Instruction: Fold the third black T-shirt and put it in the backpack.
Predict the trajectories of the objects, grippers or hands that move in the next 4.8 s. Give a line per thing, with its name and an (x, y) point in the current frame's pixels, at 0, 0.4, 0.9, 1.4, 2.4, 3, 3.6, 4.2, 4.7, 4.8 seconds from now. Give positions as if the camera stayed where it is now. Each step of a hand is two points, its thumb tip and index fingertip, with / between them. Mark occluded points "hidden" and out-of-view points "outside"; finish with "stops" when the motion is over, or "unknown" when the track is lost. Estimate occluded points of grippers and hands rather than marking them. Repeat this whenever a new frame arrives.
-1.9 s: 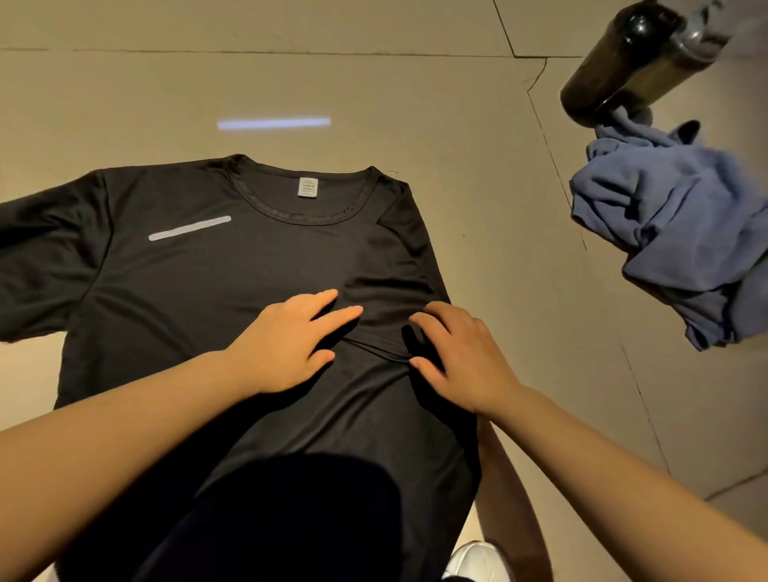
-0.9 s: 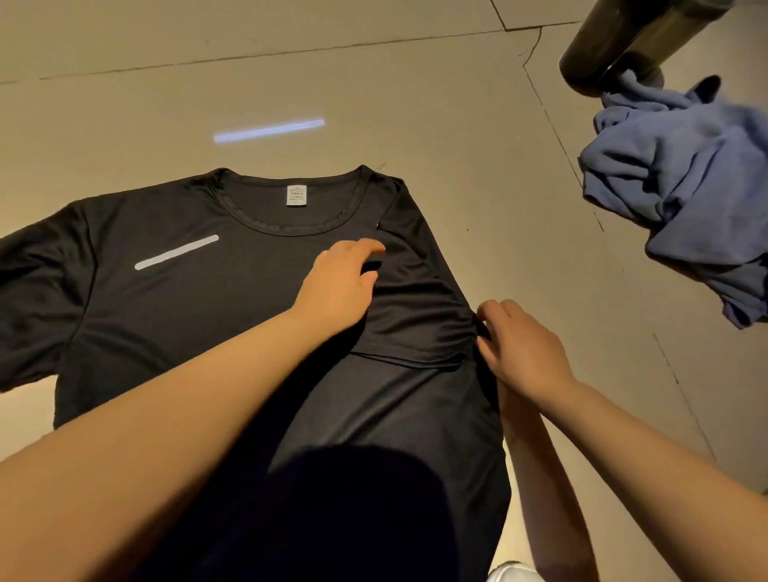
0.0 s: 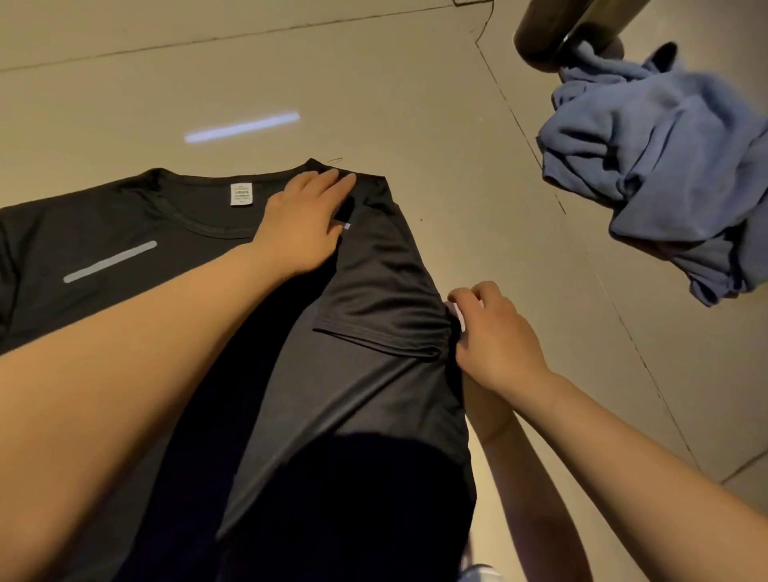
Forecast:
black T-shirt: (258, 384) (236, 413) (231, 387) (164, 416) (246, 369) (209, 321) (238, 391) (231, 402) (193, 432) (195, 429)
left hand: (338, 223)/(347, 172) (48, 290)/(44, 250) outside outside/(10, 342) (80, 231)/(59, 230) outside (39, 367)/(60, 348) (97, 537)/(63, 482) outside outside
right hand: (460, 331)/(451, 302) (227, 377)/(202, 329) (45, 445)/(2, 377) (126, 257)/(138, 297) (396, 185)/(396, 180) (377, 108)/(384, 100) (400, 320)/(385, 329) (396, 405)/(406, 427) (412, 429)/(402, 437) (417, 424)/(404, 442)

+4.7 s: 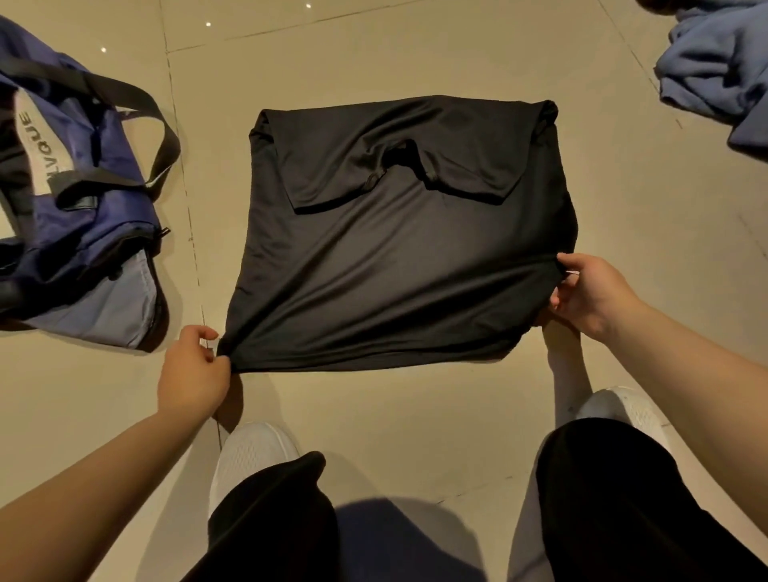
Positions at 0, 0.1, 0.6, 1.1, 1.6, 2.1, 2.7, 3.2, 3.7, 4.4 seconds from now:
black T-shirt: (402, 238) (402, 237) (393, 243) (383, 242) (374, 241) (387, 245) (397, 253) (403, 265) (408, 270) (402, 273)
left hand: (219, 360)/(214, 339) (223, 363)/(213, 333) (216, 362)/(208, 318) (283, 344)/(264, 297) (347, 343)/(333, 293) (323, 376)/(334, 338) (309, 333)/(304, 304) (288, 386)/(275, 341) (340, 405)/(338, 382) (300, 215)/(295, 199)
right hand: (555, 259)/(545, 267) (559, 256)/(548, 269) (512, 271)/(522, 273) (497, 293)/(488, 297) (474, 296)/(477, 287) (601, 325)/(609, 328) (563, 362)/(550, 322) (559, 391)/(556, 360) (517, 375)/(528, 360) (508, 196)/(507, 180)

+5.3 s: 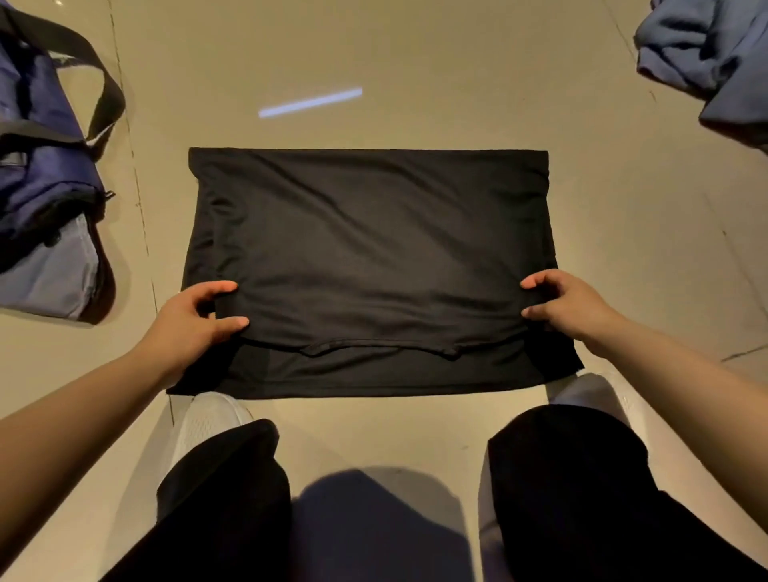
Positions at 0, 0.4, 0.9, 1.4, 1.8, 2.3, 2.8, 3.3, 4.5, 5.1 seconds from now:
black T-shirt: (374, 271) (373, 278) (377, 271) (407, 254) (402, 239) (424, 233) (506, 234) (507, 254) (491, 217) (491, 220)
left hand: (246, 321)/(239, 287) (235, 349)/(233, 304) (253, 346)/(231, 282) (245, 298)/(209, 277) (273, 279)/(251, 287) (314, 293)/(297, 261) (572, 277)/(573, 227) (437, 135)/(422, 118) (461, 277)/(457, 258) (388, 340)/(407, 320)
right hand: (523, 316)/(521, 293) (525, 329)/(522, 287) (539, 321)/(537, 266) (427, 268)/(421, 245) (243, 197)/(249, 181) (281, 176)/(275, 163) (568, 159)/(563, 136) (571, 166)/(581, 165) (538, 237)/(570, 204) (569, 337)/(561, 319)

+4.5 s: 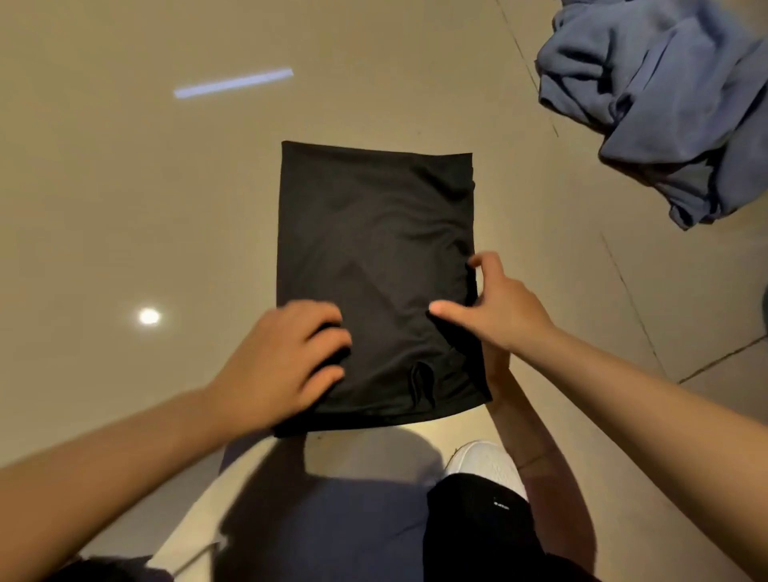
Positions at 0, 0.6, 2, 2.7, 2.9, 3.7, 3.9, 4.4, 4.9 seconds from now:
black T-shirt: (378, 286) (378, 297) (343, 417) (353, 398) (350, 393) (361, 353) (363, 351) (389, 359) (497, 356)
left hand: (340, 367)/(339, 339) (264, 439)/(286, 413) (263, 317)/(275, 300) (273, 426)/(301, 336) (274, 422)/(303, 338) (397, 418)/(387, 303) (382, 466)/(415, 382) (337, 482)/(366, 410) (360, 436)/(358, 345)
right hand: (432, 306)/(467, 262) (469, 413)/(461, 392) (436, 360)/(449, 388) (346, 471)/(373, 342) (350, 463)/(378, 329) (415, 334)/(405, 340) (389, 340)/(419, 322) (393, 374)/(378, 332) (460, 373)/(499, 297)

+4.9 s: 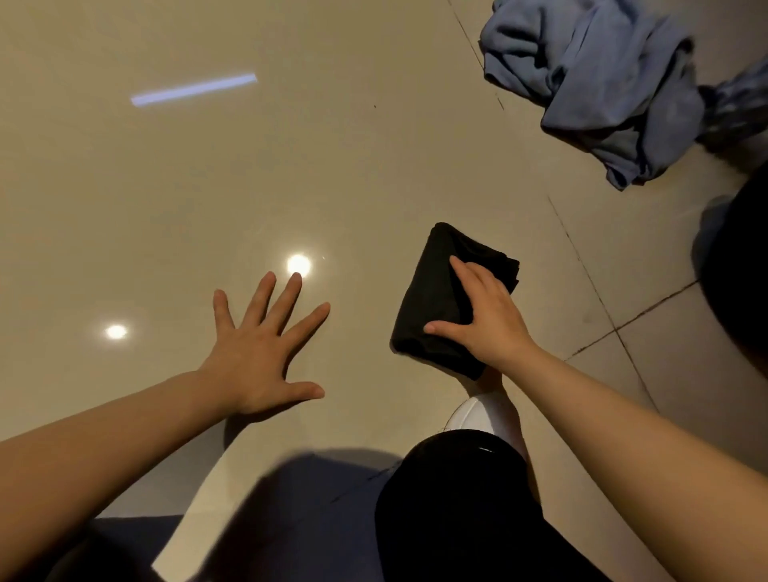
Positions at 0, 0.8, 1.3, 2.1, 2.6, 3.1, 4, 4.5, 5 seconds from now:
black T-shirt: (454, 300) hidden hidden hidden (466, 290) stops
navy blue duffel backpack: hidden outside outside outside outside (36, 254) (156, 251) (169, 255) (140, 249)
left hand: (330, 384)/(325, 305) outside outside (26, 325)/outside (148, 523)/(158, 427) (87, 362)/outside outside (69, 343)/(54, 252) (409, 388)/(466, 331)
right hand: (423, 321)/(454, 251) outside outside (28, 245)/outside (293, 460)/(266, 399) (179, 342)/(189, 259) (154, 386)/(191, 343) (214, 357)/(217, 319) (462, 333)/(512, 281)

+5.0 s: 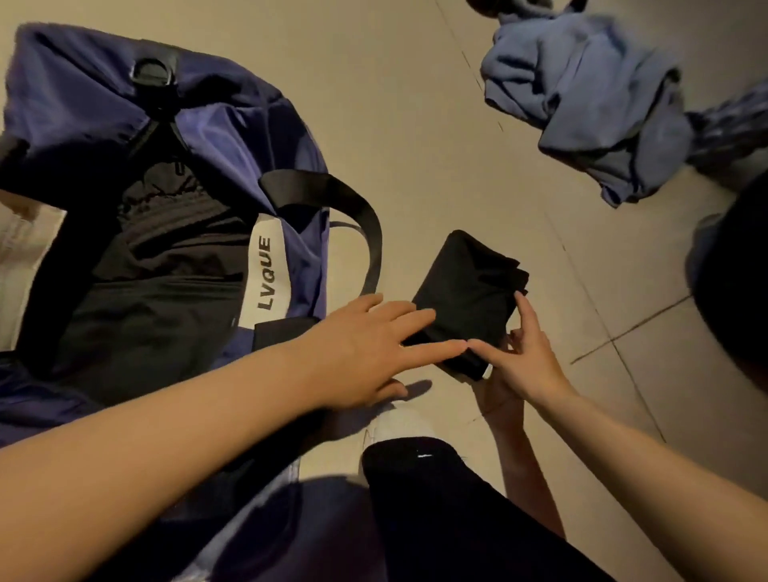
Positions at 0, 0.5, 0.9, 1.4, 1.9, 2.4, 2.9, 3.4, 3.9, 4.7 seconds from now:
black T-shirt: (468, 302) (461, 307) (450, 285) (122, 350) (75, 356) (59, 370) (112, 365) (168, 344) (175, 341) (165, 344)
navy blue duffel backpack: (150, 246) (150, 246) (150, 246) (209, 255) (181, 263) (174, 275) (177, 271) (172, 268) (164, 265) (156, 263)
left hand: (410, 387)/(465, 332) (421, 389)/(458, 352) (272, 321)/(285, 285) (34, 377)/(10, 285) outside outside outside outside outside outside
right hand: (461, 338)/(509, 289) (470, 337)/(485, 290) (436, 292)/(433, 241) (44, 362)/(39, 314) (28, 332)/(22, 287) outside (142, 372)/(122, 293) (17, 389)/(14, 308) (36, 420)/(32, 321) (3, 401)/(19, 313)

